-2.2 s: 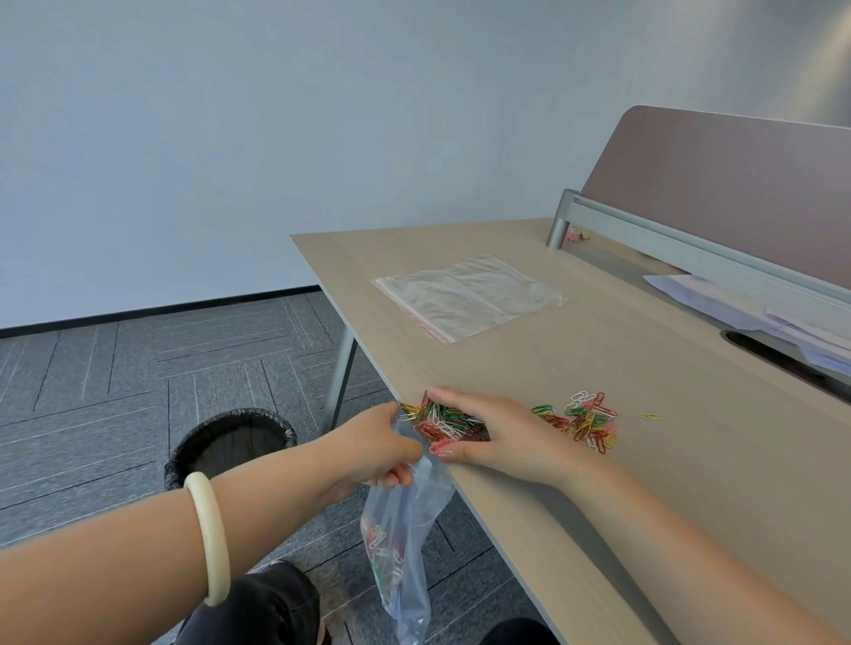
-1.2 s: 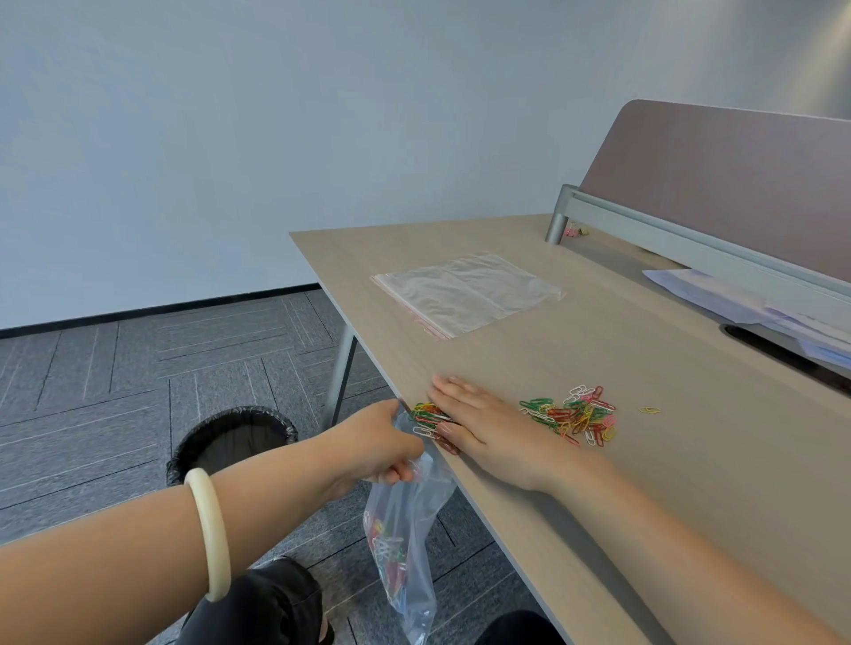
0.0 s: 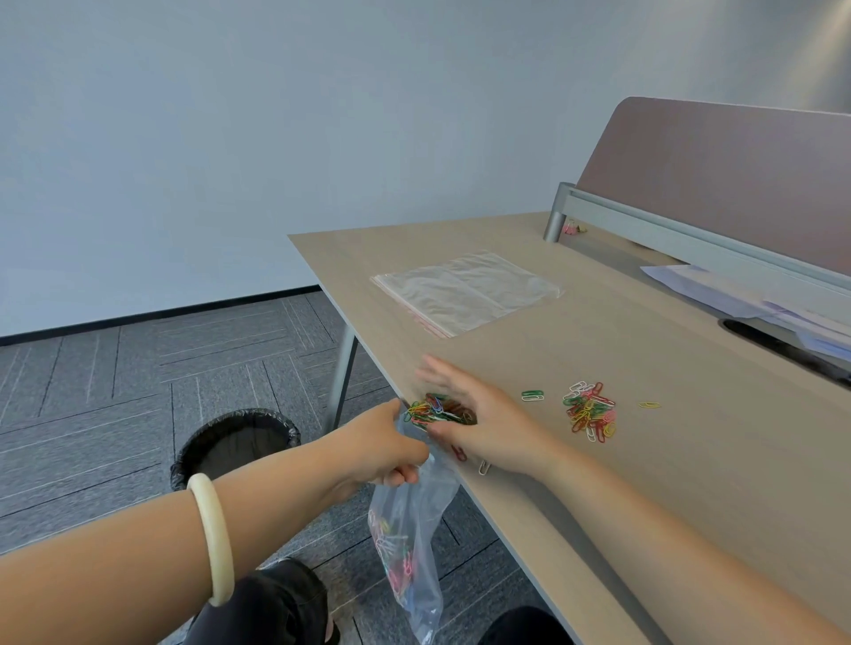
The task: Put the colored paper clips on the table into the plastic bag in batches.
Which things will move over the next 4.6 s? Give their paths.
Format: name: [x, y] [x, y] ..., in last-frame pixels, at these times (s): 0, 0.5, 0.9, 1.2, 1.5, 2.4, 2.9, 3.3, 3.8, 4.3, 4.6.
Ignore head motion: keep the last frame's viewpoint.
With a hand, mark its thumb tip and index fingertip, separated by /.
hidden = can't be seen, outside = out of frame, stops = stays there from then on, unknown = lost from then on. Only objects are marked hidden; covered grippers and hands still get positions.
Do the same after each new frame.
large bunch of colored paper clips: [440, 412] [453, 424] [444, 417] [448, 420] [453, 418] [422, 411] [414, 396] hidden hidden hidden hidden
small bunch of colored paper clips: [590, 411] [590, 411] [590, 411] [590, 411] [590, 411] [590, 411] [590, 411] [590, 411] [590, 411] [554, 400] [505, 410]
left hand: [421, 453]/[437, 419] [422, 455]/[434, 414] [423, 447]/[435, 423] [416, 448]/[421, 401] [420, 450]/[430, 406] [417, 449]/[429, 416] [417, 450]/[426, 404] [416, 454]/[414, 402] [419, 456]/[416, 405] [424, 458]/[421, 408] [424, 457]/[431, 409]
right hand: [428, 428]/[420, 356] [469, 462]/[462, 376] [436, 435]/[424, 363] [457, 424]/[442, 362] [454, 429]/[441, 393] [428, 414]/[416, 394] [430, 398]/[414, 379] [439, 442]/[430, 408] [540, 370]/[583, 332] [511, 392]/[547, 356] [461, 414]/[466, 370]

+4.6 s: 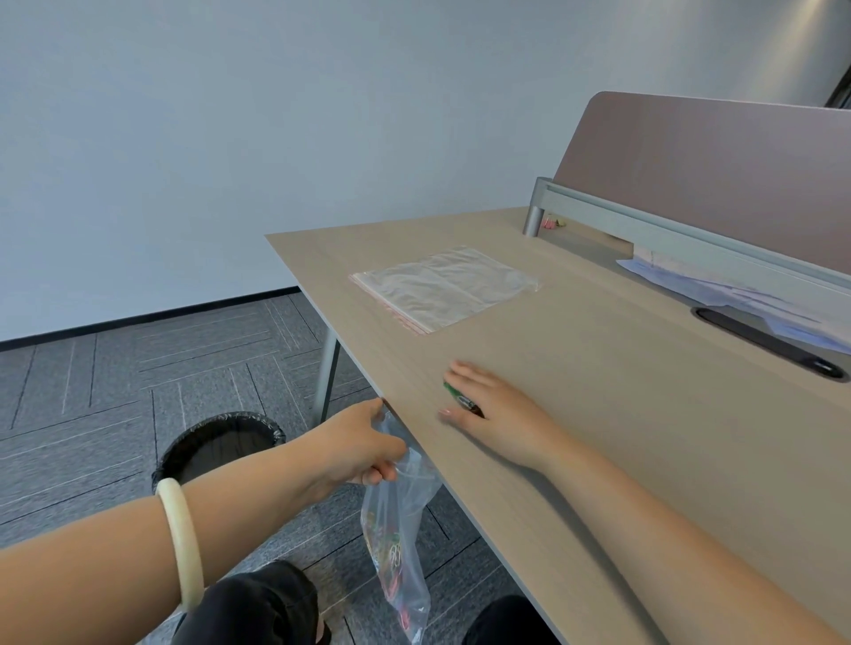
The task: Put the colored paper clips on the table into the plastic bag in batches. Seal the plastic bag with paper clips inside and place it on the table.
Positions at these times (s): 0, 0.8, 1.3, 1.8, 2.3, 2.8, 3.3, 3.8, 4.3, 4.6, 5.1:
clear zip bag with paper clips: [396, 523] [389, 525] [388, 522] [389, 525] [387, 523] [383, 523] [377, 518] [288, 492] [477, 212] [649, 300] [646, 279]
small bunch of colored paper clips: [465, 400] [425, 419] [456, 426] [410, 426] [411, 412] [375, 420] hidden hidden hidden hidden hidden
left hand: [402, 453]/[409, 405] [396, 452]/[391, 400] [394, 453]/[393, 400] [397, 456]/[395, 402] [392, 455]/[386, 398] [392, 451]/[398, 404] [380, 454]/[373, 396] [236, 409]/[329, 356] [372, 3]/[390, 85] [578, 174]/[542, 188] [595, 136]/[618, 105]
right hand: [439, 408]/[444, 365] [434, 431]/[419, 392] [478, 425]/[469, 372] [433, 425]/[417, 398] [450, 419]/[445, 386] [391, 409]/[394, 411] [427, 399]/[422, 399] [320, 355]/[326, 366] [668, 19]/[670, 44] [799, 167]/[807, 196] [615, 144]/[621, 137]

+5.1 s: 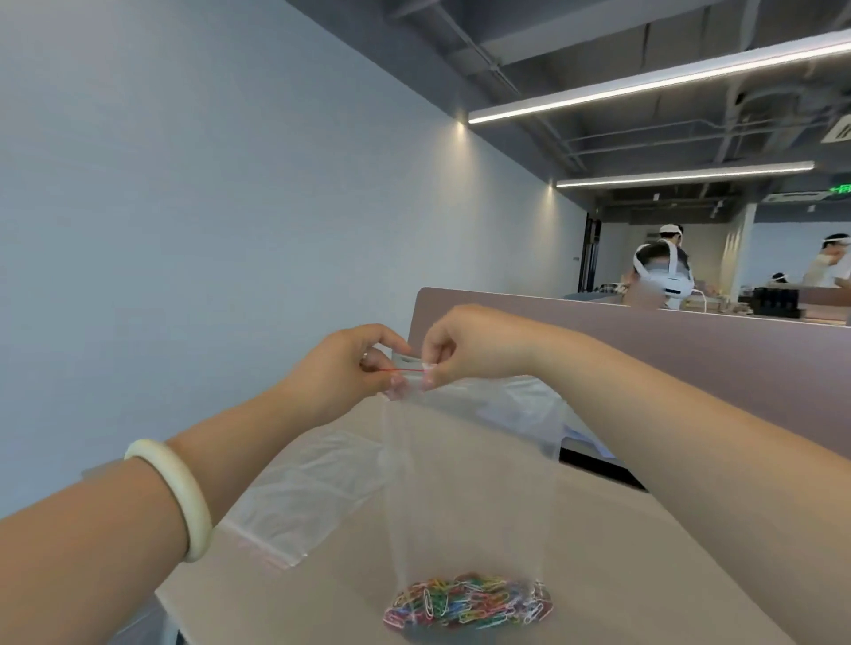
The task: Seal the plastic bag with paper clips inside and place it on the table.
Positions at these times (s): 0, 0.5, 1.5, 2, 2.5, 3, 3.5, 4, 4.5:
clear zip bag with paper clips: [468, 495] [449, 495] [458, 514] [457, 517] [461, 514] [463, 508] [469, 509] [507, 451] [506, 494]
left hand: [401, 377]/[410, 358] [399, 373]/[394, 381] [419, 388]/[414, 404] [417, 386]/[412, 401] [421, 389]/[416, 403] [424, 384]/[418, 398] [418, 387]/[417, 396] [437, 333]/[443, 348] [355, 386]/[358, 370]
right hand: [415, 388]/[421, 375] [414, 381]/[425, 379] [435, 393]/[441, 403] [460, 397]/[478, 401] [503, 403]/[504, 410] [538, 395]/[560, 400] [549, 394]/[570, 401] [592, 333]/[584, 339] [459, 385]/[450, 363]

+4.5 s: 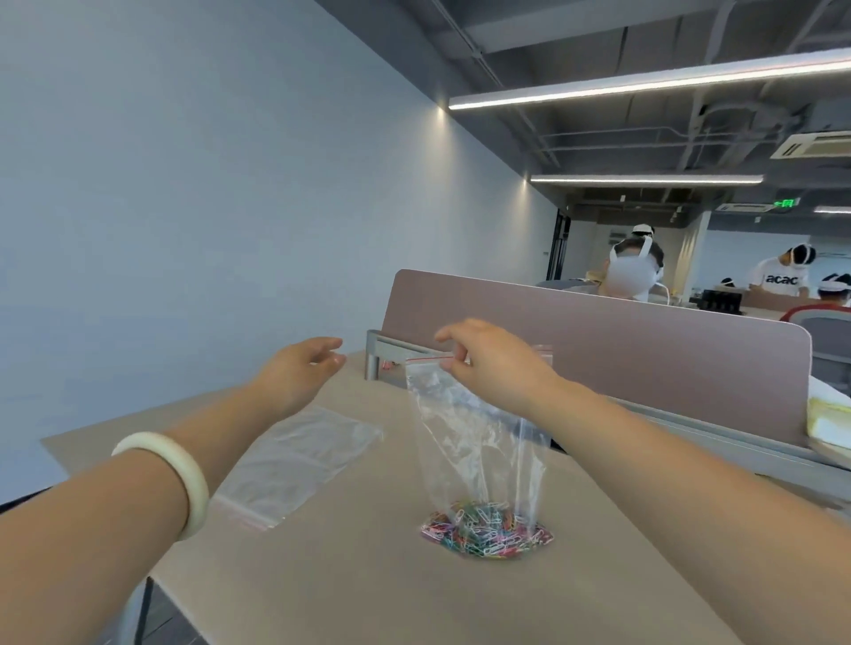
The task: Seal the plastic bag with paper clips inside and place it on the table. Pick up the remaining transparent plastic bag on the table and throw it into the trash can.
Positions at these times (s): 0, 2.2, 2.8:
empty clear zip bag: [298, 463] outside outside
left hand: [341, 354]/[342, 340] outside outside
right hand: [442, 355]/[433, 335] outside outside

